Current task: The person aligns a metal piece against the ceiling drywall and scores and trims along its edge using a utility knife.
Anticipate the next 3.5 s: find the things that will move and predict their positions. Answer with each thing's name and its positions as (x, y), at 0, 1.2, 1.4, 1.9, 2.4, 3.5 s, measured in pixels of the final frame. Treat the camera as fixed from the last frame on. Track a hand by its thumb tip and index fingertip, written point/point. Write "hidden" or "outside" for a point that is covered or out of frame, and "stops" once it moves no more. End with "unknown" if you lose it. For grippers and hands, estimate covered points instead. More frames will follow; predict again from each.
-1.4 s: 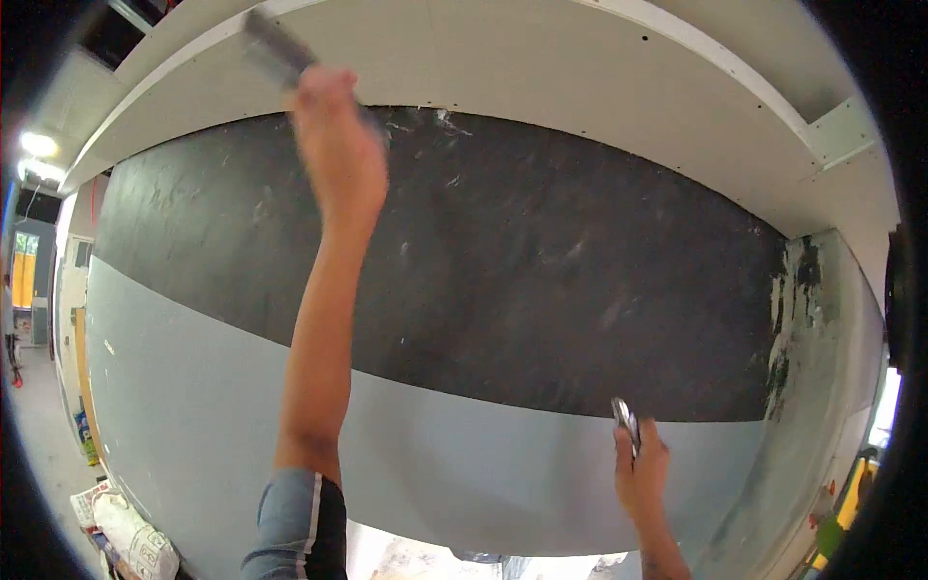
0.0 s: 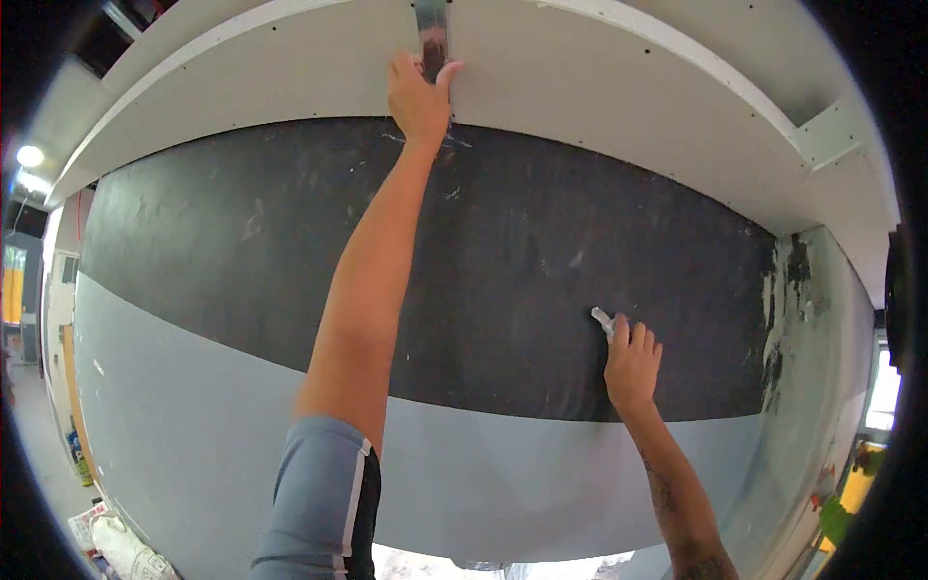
silver utility knife: (606, 325) (609, 322) (611, 321) (590, 288) (531, 285) (535, 283)
right hand: (615, 336)/(623, 314) (615, 335)/(622, 311) (615, 333)/(622, 312) (590, 300)/(596, 277) (541, 298)/(546, 276) (541, 296)/(547, 274)

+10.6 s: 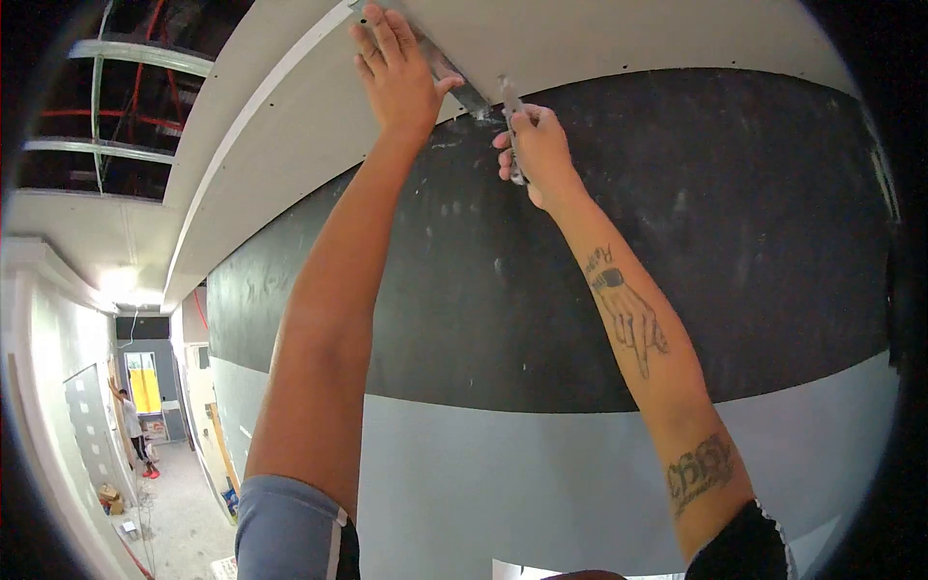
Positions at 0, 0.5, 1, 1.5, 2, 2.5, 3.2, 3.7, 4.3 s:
flat metal strip: (435, 61) (435, 60) (445, 62) (442, 58) (442, 57) (434, 53) (424, 42) stops
silver utility knife: (513, 128) (500, 132) (489, 126) (491, 126) (483, 116) (510, 56) (440, 54) (455, 44) (455, 64)
left hand: (460, 78)/(391, 11) (456, 78)/(387, 11) (470, 80)/(400, 11) (474, 79)/(401, 10) (475, 78)/(404, 13) (466, 78)/(403, 11) (444, 63)/(402, 11) (451, 71)/(398, 12) (449, 69)/(402, 12)
right hand: (515, 108)/(514, 115) (509, 121)/(505, 111) (502, 111)/(498, 101) (499, 110)/(498, 101) (494, 98)/(493, 88) (518, 67)/(508, 58) (466, 83)/(456, 41) stops

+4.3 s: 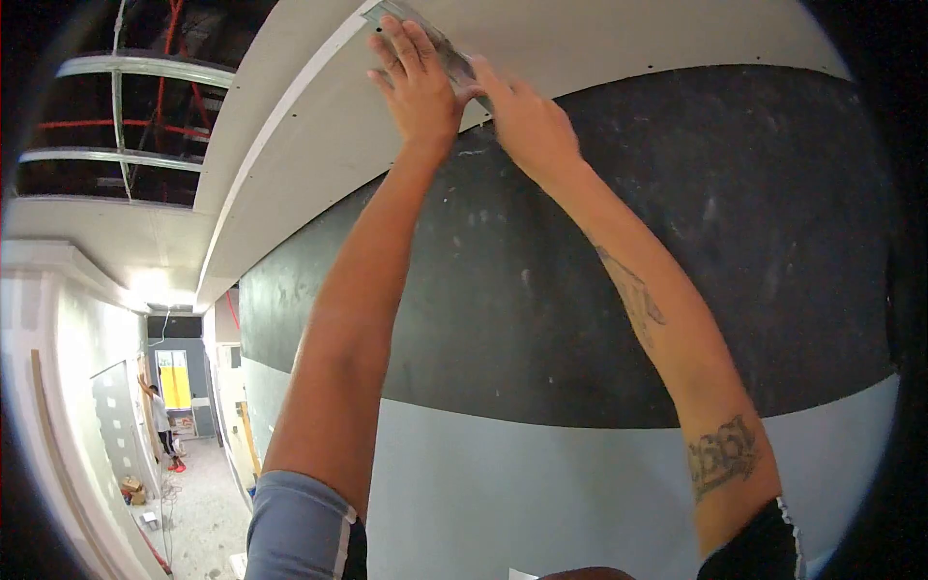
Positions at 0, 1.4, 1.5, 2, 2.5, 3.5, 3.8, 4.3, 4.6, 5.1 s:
flat metal strip: (442, 52) (454, 66) (455, 68) (456, 71) (448, 65) (400, 91) (424, 90) (416, 92) (422, 69) (419, 69)
silver utility knife: (467, 70) (533, 114) (553, 137) (513, 141) (485, 115) (568, 203) (561, 203) stops
left hand: (464, 74)/(411, 20) (487, 83)/(409, 19) (490, 82)/(411, 18) (491, 84)/(412, 18) (478, 76)/(405, 25) (427, 82)/(337, 71) (442, 80)/(369, 80) (437, 84)/(394, 90) (451, 60)/(409, 74) (448, 63)/(407, 77)
right hand: (487, 91)/(471, 49) (549, 144)/(539, 112) (557, 144)/(554, 125) (524, 124)/(521, 117) (498, 90)/(489, 82) (573, 194)/(568, 169) (564, 195)/(561, 171) unknown

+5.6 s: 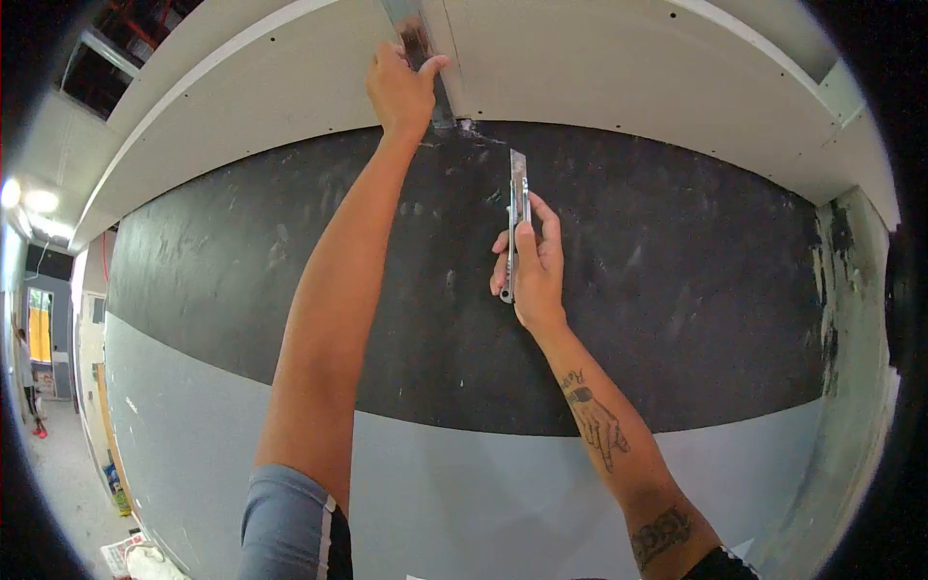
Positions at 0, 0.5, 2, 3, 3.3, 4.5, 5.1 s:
flat metal strip: (419, 52) (418, 53) (419, 48) (414, 39) (423, 48) (422, 49) (414, 27)
silver utility knife: (516, 220) hidden (472, 179) (432, 23) (510, 65) (528, 131) (427, 8)
left hand: (447, 57)/(401, 52) (447, 57)/(402, 50) (439, 69)/outside (426, 55)/outside (439, 74)/outside (426, 78)/outside (417, 48)/outside

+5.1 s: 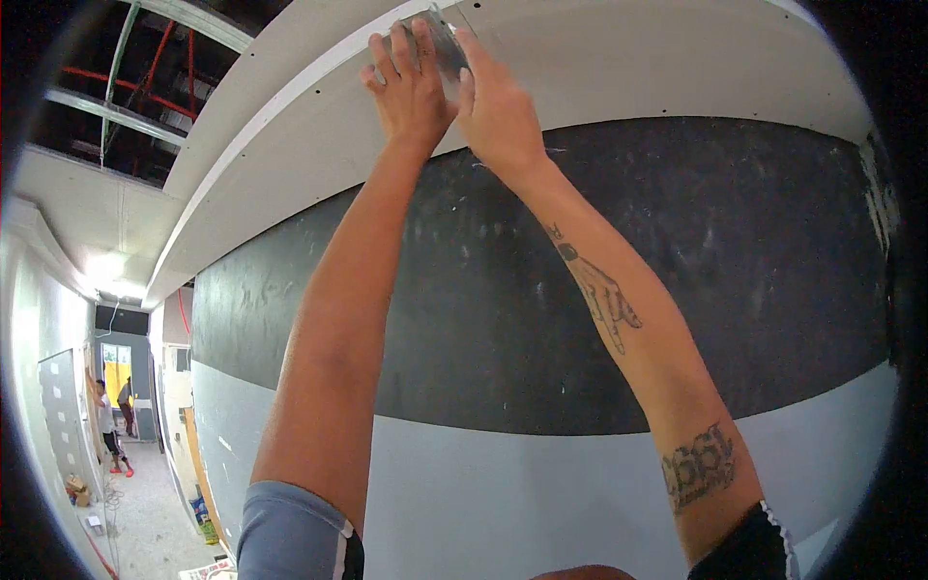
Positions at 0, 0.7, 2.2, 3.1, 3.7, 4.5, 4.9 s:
flat metal strip: (448, 58) (462, 74) (468, 84) (451, 68) (441, 64) (464, 79) (460, 76)
silver utility knife: (455, 39) (487, 93) (499, 158) (489, 111) (461, 55) (507, 139) (523, 174)
left hand: (456, 76)/(420, 18) (472, 103)/(416, 23) (489, 101)/(429, 21) (444, 77)/(417, 22) (449, 75)/(419, 19) (475, 96)/(418, 20) (479, 99)/(418, 22)
right hand: (464, 76)/(461, 36) (504, 127)/(496, 86) (511, 139)/(514, 131) (479, 114)/(487, 101) (467, 77)/(475, 58) (521, 146)/(528, 134) (524, 152)/(517, 155)

